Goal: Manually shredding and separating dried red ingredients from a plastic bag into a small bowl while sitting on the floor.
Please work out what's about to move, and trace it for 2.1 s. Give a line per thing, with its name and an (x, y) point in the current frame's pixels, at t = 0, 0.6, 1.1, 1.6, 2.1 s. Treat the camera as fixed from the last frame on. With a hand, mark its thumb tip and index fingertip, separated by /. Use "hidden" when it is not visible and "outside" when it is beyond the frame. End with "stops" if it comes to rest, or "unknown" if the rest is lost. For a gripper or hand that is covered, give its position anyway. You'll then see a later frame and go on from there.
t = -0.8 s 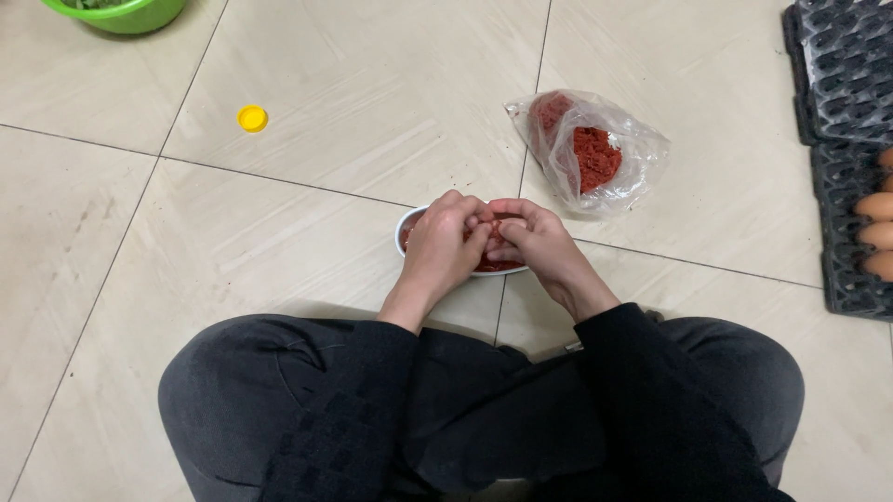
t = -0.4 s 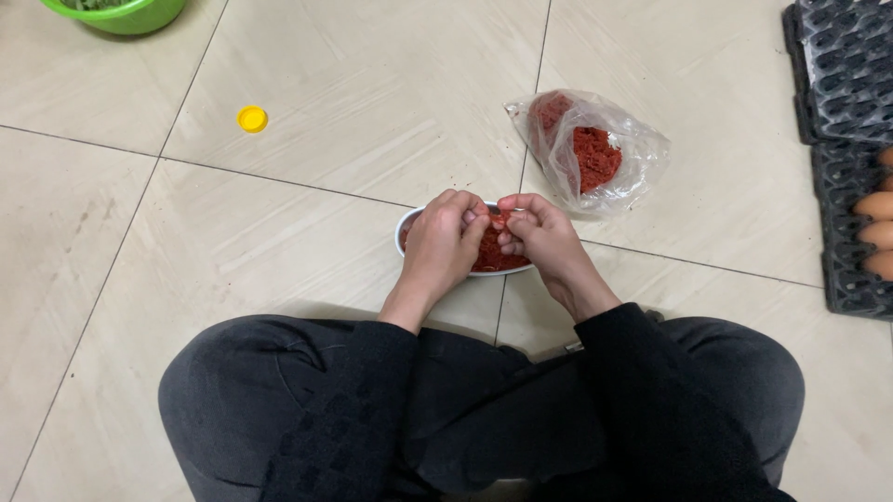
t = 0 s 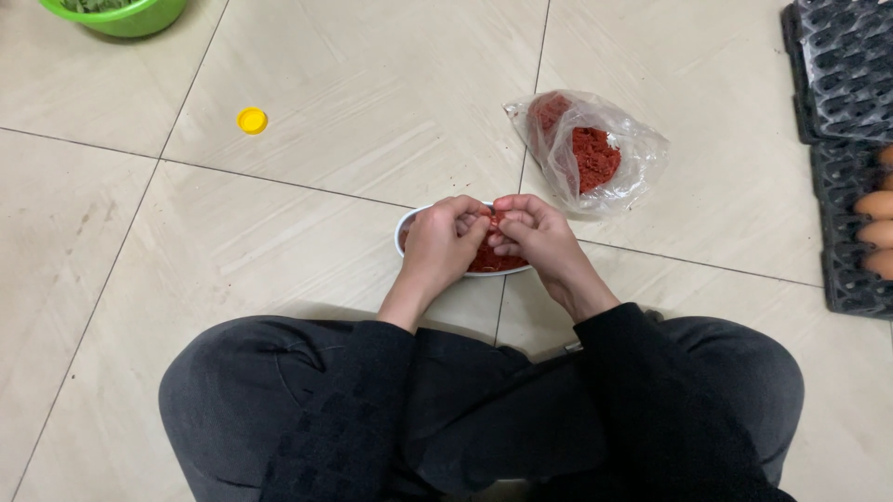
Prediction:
left hand: (486, 228)/(486, 220) (484, 225)/(485, 219) (484, 221)/(490, 215) (480, 215)/(487, 209) (464, 199)/(476, 206)

